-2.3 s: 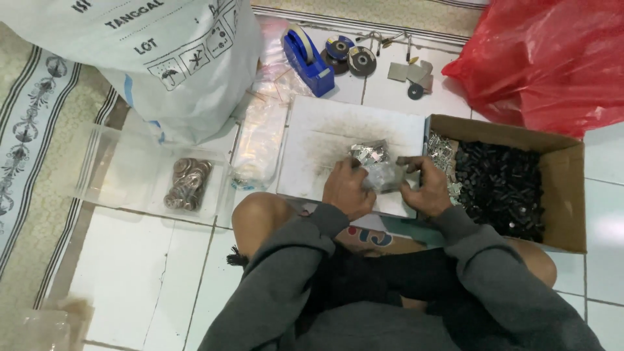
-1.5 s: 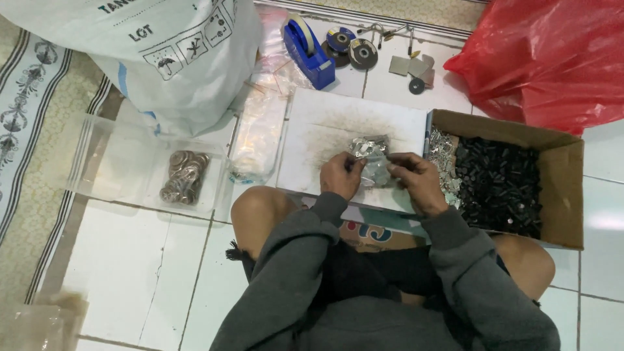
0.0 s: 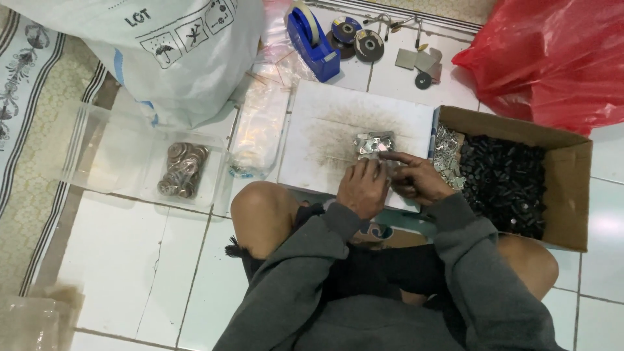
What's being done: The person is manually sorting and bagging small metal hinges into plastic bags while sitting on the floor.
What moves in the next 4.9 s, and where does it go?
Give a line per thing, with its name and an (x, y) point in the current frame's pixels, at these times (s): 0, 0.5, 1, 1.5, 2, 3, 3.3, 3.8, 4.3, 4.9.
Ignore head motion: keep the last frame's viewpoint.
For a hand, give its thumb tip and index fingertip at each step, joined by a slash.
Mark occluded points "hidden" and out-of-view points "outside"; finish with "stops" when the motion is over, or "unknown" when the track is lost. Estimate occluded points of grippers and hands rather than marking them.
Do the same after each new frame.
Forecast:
small plastic bag of metal hinges: (389, 172) (388, 173) (389, 169) (387, 162) (387, 166) (386, 163) (386, 165) (386, 172) (385, 156) (386, 164)
left hand: (388, 177)/(385, 164) (392, 179)/(381, 161) (388, 183)/(381, 161) (388, 182)/(379, 164) (378, 165)/(369, 148) (369, 151)/(359, 141) (381, 164)/(380, 129) (377, 177)/(375, 160) (389, 162)/(374, 116) (387, 157)/(364, 149)
right hand: (394, 175)/(384, 155) (390, 164)/(384, 154) (390, 135)/(388, 129) (383, 164)/(378, 139) (387, 146)/(386, 141) (381, 142)/(381, 131) (388, 144)/(380, 125) (389, 185)/(386, 165) (400, 144)/(400, 141) (393, 152)/(409, 132)

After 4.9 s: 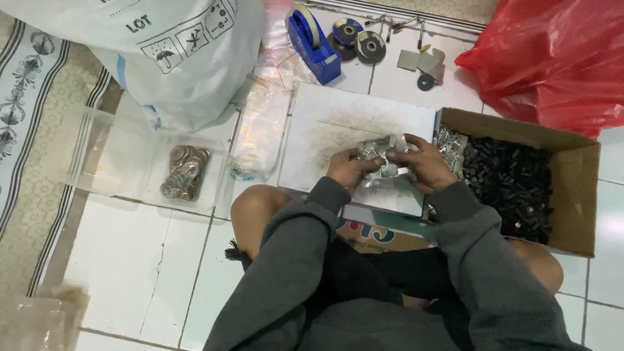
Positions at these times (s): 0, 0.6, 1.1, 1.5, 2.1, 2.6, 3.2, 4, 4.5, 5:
small plastic bag of metal hinges: (384, 167) (383, 164) (383, 167) (385, 160) (387, 161) (374, 143) (254, 153) (201, 189) (200, 183) (199, 183)
small plastic bag of metal hinges: (382, 151) (382, 146) (386, 149) (387, 150) (388, 151) (375, 135) (253, 146) (199, 184) stops
left hand: (384, 160)/(363, 152) (377, 146)/(357, 147) (388, 153)/(371, 151) (384, 168)/(372, 153) (386, 162)/(373, 155) (374, 163)/(360, 141) (251, 176)/(235, 147) (184, 203)/(181, 198) (183, 202)/(186, 202) (186, 199)/(190, 201)
right hand: (390, 155)/(407, 135) (390, 146)/(395, 148) (398, 146)/(398, 144) (410, 138)/(406, 133) (408, 138)/(405, 129) (392, 114)/(391, 106) (250, 131)/(248, 115) (199, 179)/(193, 167) (213, 173)/(211, 169) (202, 177)/(197, 168)

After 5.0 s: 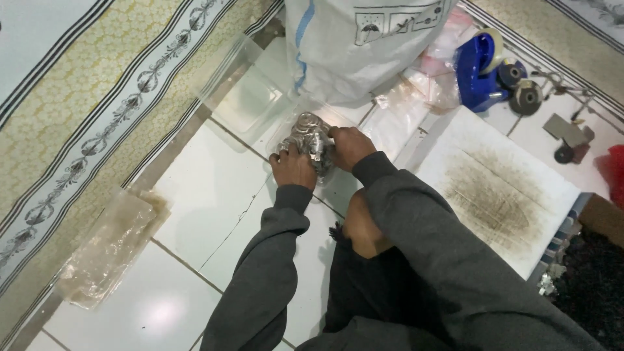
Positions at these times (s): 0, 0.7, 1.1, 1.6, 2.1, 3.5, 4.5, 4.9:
left hand: (304, 160)/(305, 163) (474, 167)/(474, 153) (544, 261)/(550, 250) (554, 278)/(540, 277) (531, 271)/(515, 262) (498, 264)/(482, 267) (481, 257)/(460, 259) (573, 283)/(545, 282)
right hand: (337, 148)/(333, 137) (487, 200)/(498, 184) (606, 256)/(618, 260) (539, 275)/(546, 260) (531, 272)/(532, 258) (511, 269)/(507, 267) (526, 272)/(512, 274) (552, 273)/(540, 280)

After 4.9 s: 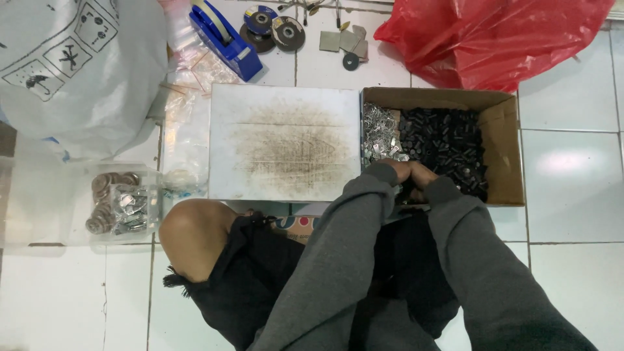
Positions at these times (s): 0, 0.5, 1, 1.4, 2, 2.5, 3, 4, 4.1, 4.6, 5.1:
handful of small metal hinges: (405, 177) (405, 166) (352, 144) (314, 140) (300, 153) stops
left hand: (413, 166)/(401, 178) (399, 152)/(394, 166) (335, 132)/(333, 131) (289, 140)/(296, 130) (279, 135)/(278, 123) (285, 147)/(277, 133) (400, 206)/(398, 200) (390, 190)/(379, 179) (390, 190)/(380, 179) (389, 187)/(382, 180) (392, 181)/(388, 179)
right hand: (400, 168)/(396, 178) (402, 150)/(400, 157) (346, 124)/(340, 132) (312, 138)/(308, 131) (286, 166)/(286, 135) (296, 157)/(292, 140) (402, 174)/(408, 163) (380, 182)/(376, 169) (376, 187)/(373, 173) (382, 187)/(381, 178) (377, 185)/(375, 181)

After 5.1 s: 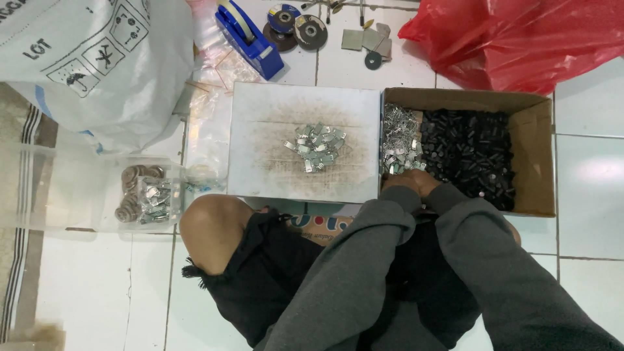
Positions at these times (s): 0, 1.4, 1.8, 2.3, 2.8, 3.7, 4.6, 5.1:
handful of small metal hinges: hidden (424, 169) (395, 131) (333, 131) (327, 137) (314, 140) (321, 146) (321, 146)
left hand: (412, 179)/(408, 177) (411, 165)/(409, 174) (377, 146)/(375, 146) (305, 146)/(307, 141) (306, 181)/(291, 116) (345, 158)/(344, 138) (417, 188)/(407, 174) (409, 168)/(412, 175)
right hand: (396, 182)/(394, 179) (421, 177)/(419, 171) (393, 145)/(392, 140) (324, 139)/(323, 133) (319, 181)/(323, 130) (419, 135)/(422, 128) (419, 171)/(420, 162) (442, 154)/(435, 154)

